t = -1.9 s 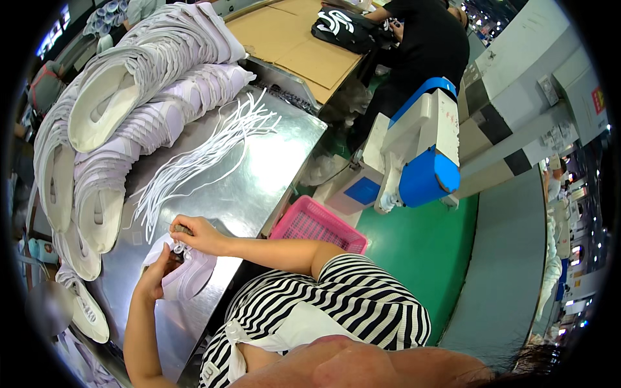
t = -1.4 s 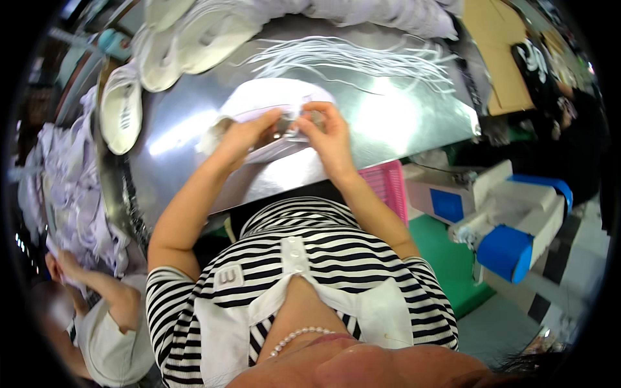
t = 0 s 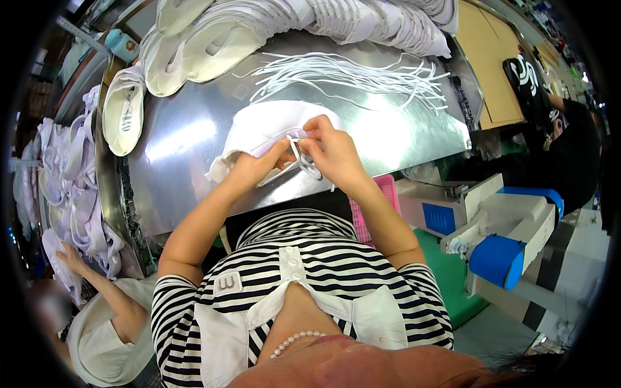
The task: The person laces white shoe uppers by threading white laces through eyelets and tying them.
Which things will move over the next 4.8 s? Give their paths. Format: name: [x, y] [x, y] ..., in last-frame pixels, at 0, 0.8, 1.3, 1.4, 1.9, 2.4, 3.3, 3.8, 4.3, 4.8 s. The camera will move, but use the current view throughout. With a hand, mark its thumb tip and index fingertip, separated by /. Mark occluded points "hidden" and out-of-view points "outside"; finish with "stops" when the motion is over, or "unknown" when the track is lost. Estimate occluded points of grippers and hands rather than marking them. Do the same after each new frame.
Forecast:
white and lilac shoe upper: [275, 136] [271, 145] [270, 146] [271, 147] [278, 150] [268, 137] [272, 132] [272, 135] [271, 140] [274, 151]
white shoelace: [303, 158] [289, 152] [285, 150] [286, 150] [278, 143] [273, 133] [285, 137] [291, 140] [282, 159] [293, 152]
small metal lacing hook: hidden hidden hidden hidden hidden hidden [303, 155] [316, 147] [291, 147] [301, 128]
left hand: [287, 140]/[292, 139] [266, 138]/[264, 128] [269, 138]/[267, 132] [269, 138]/[266, 134] [267, 151]/[267, 148] [225, 166]/[223, 157] [277, 153]/[269, 146] [279, 161]/[274, 156] [279, 171]/[274, 167] [282, 160]/[264, 130]
right hand: [304, 141]/[308, 130] [281, 126]/[284, 120] [281, 125]/[285, 120] [281, 126]/[285, 120] [287, 120]/[291, 117] [296, 108]/[299, 102] [293, 160]/[297, 152] [307, 152]/[310, 139] [283, 156]/[280, 146] [287, 135]/[287, 132]

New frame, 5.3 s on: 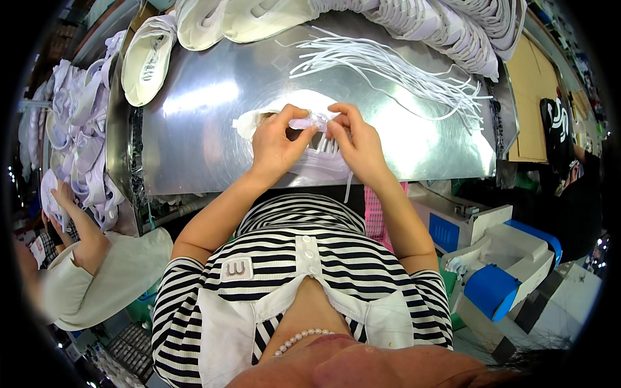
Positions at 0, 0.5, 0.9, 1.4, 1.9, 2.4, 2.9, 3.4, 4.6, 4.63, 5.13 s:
white and lilac shoe upper: [303, 134] [307, 127] [310, 125] [307, 121] [319, 91] [330, 89] [324, 115] [316, 115] [318, 116] [317, 114] [311, 122]
white shoelace: [325, 139] [349, 195] [326, 130] [328, 127] [334, 108] [322, 109] [336, 114] [333, 116] [334, 126] [334, 125] [327, 148]
small metal lacing hook: [343, 129] hidden hidden hidden hidden [325, 176] [359, 117] [360, 113] [341, 142] [345, 145] [320, 124]
left hand: [313, 129]/[302, 116] [310, 135]/[307, 118] [306, 118]/[302, 101] [314, 146]/[311, 130] [325, 129]/[323, 121] [310, 111]/[314, 99] [319, 125]/[320, 114] [326, 132]/[319, 121] [322, 139]/[320, 132] [320, 139]/[319, 132] [313, 143]/[316, 140]
right hand: [327, 127]/[330, 114] [314, 131]/[322, 119] [345, 130]/[355, 119] [346, 144]/[346, 136] [334, 129]/[337, 123] [310, 182]/[308, 178] [345, 120]/[347, 113] [345, 112]/[349, 105] [337, 148]/[345, 137] [345, 153]/[353, 141] [331, 135]/[328, 123]

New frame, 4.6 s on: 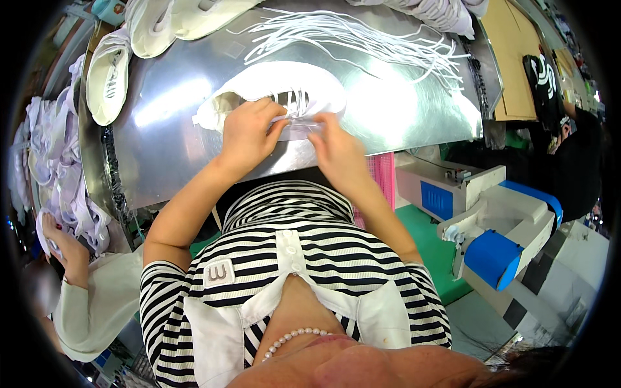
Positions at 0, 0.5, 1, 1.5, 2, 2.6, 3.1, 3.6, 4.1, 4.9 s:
white and lilac shoe upper: [277, 97] [271, 106] [280, 106] [283, 107] [268, 112] [260, 112] [266, 112] [264, 109] [267, 113] [276, 103]
white shoelace: [297, 105] [293, 130] [299, 115] [302, 117] [291, 118] [287, 122] [288, 122] [284, 111] [286, 112] [277, 109]
small metal lacing hook: [312, 124] [283, 106] [516, 44] [479, 51] [327, 110] [300, 95] [310, 91] [319, 87] [328, 83] [282, 176]
left hand: [284, 122]/[282, 115] [277, 127]/[278, 124] [283, 133]/[286, 127] [285, 133]/[288, 127] [268, 99]/[261, 80] [281, 109]/[267, 88] [277, 114]/[268, 90] [269, 106]/[264, 79] [268, 116]/[269, 91] [265, 83]/[272, 75]
right hand: [314, 133]/[321, 119] [296, 116]/[291, 104] [470, 13]/[484, 13] [445, 40]/[451, 39] [313, 122]/[308, 111] [289, 100]/[291, 89] [295, 112]/[298, 96] [309, 97]/[310, 86] [309, 86]/[310, 74] [272, 163]/[262, 158]

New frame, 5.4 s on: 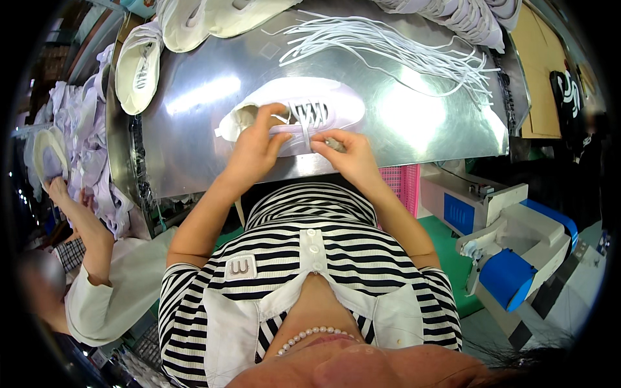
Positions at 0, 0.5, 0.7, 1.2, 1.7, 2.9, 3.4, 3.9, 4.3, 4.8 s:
white and lilac shoe upper: [293, 112] [289, 110] [289, 110] [289, 108] [296, 117] [294, 129] [267, 138] [124, 86] [131, 79] [120, 78]
white shoelace: [306, 118] [301, 111] [299, 109] [305, 109] [314, 117] [314, 124] [294, 127] [171, 92] [132, 85] [128, 79]
small metal lacing hook: [333, 145] [325, 120] [323, 119] [326, 138] hidden [344, 90] [329, 82] [314, 73] [332, 68] hidden
left hand: [289, 135]/[283, 108] [295, 131]/[290, 117] [298, 130]/[291, 118] [297, 131]/[290, 117] [303, 140]/[302, 127] [275, 145]/[285, 135] [251, 167]/[248, 154] [149, 85]/[151, 82] [157, 49]/[151, 49] outside
right hand: [317, 145]/[317, 141] [304, 118]/[306, 118] [304, 120]/[310, 116] [313, 137]/[320, 136] [340, 120]/[340, 114] [338, 94]/[340, 88] [326, 96]/[329, 90] [304, 79]/[305, 74] [320, 71]/[321, 60] [320, 33]/[321, 27]

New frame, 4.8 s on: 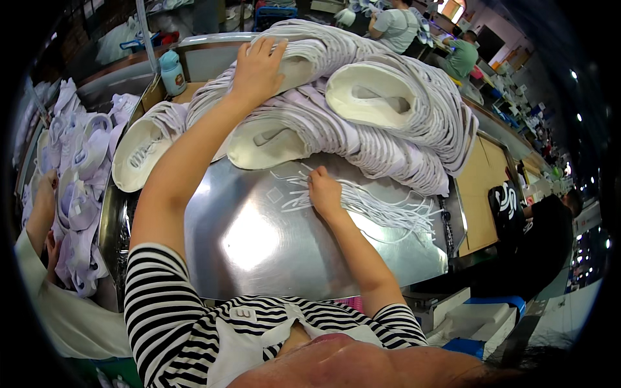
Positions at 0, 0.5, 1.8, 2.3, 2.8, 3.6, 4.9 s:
white and lilac shoe upper: [286, 68] [208, 166] [226, 214] [261, 253] [262, 251] [249, 259] [263, 255]
white shoelace: hidden [307, 183] [310, 273] [323, 285] [290, 285] [278, 283] [287, 287]
small metal lacing hook: hidden hidden [338, 266] [343, 265] [304, 274] [290, 245] hidden
left hand: [276, 74]/[281, 46] [194, 140]/[197, 116] [187, 204]/[183, 198] [322, 307]/[324, 290] [252, 243]/[250, 233] [266, 246]/[266, 255] [276, 257]/[277, 251]
right hand: [310, 184]/[312, 179] [313, 175]/[317, 172] [326, 266]/[327, 260] [331, 268]/[327, 264] [293, 275]/[292, 273] [278, 244]/[277, 238] [294, 261]/[298, 253]

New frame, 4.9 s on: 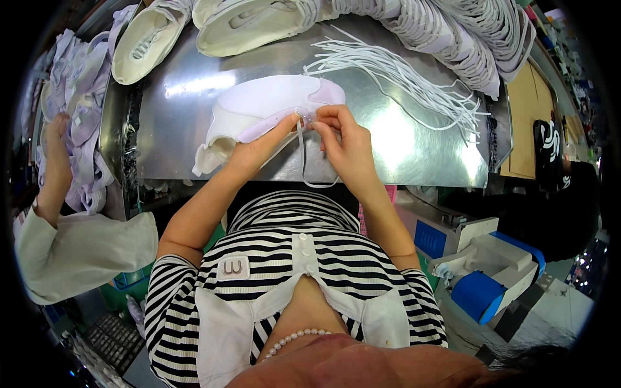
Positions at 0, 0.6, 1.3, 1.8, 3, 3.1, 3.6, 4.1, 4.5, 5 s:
white and lilac shoe upper: [274, 114] [268, 114] [262, 93] [245, 29] [299, 111] [299, 112] [300, 109] [293, 113] [296, 109] [289, 114]
white shoelace: [304, 160] [298, 163] [299, 127] [321, 91] [318, 123] [317, 124] [319, 120] [321, 107] [320, 153] [312, 150]
small metal lacing hook: hidden [355, 99] [311, 117] [366, 214] [334, 137] [334, 138] [335, 138] [351, 125] [365, 115] [363, 114]
left hand: [293, 120]/[295, 115] [278, 113]/[285, 114] [277, 124]/[273, 110] [264, 63]/[264, 43] [311, 115]/[297, 116] [310, 116]/[296, 116] [311, 117]/[302, 116] [308, 132]/[315, 124] [296, 142]/[308, 128] [309, 137]/[306, 139]
right hand: [315, 126]/[320, 116] [328, 113]/[341, 95] [289, 121]/[296, 124] [352, 213]/[355, 207] [324, 131]/[330, 129] [322, 134]/[327, 132] [323, 133]/[327, 132] [313, 132]/[323, 128] [349, 118]/[362, 108] [331, 122]/[354, 96]

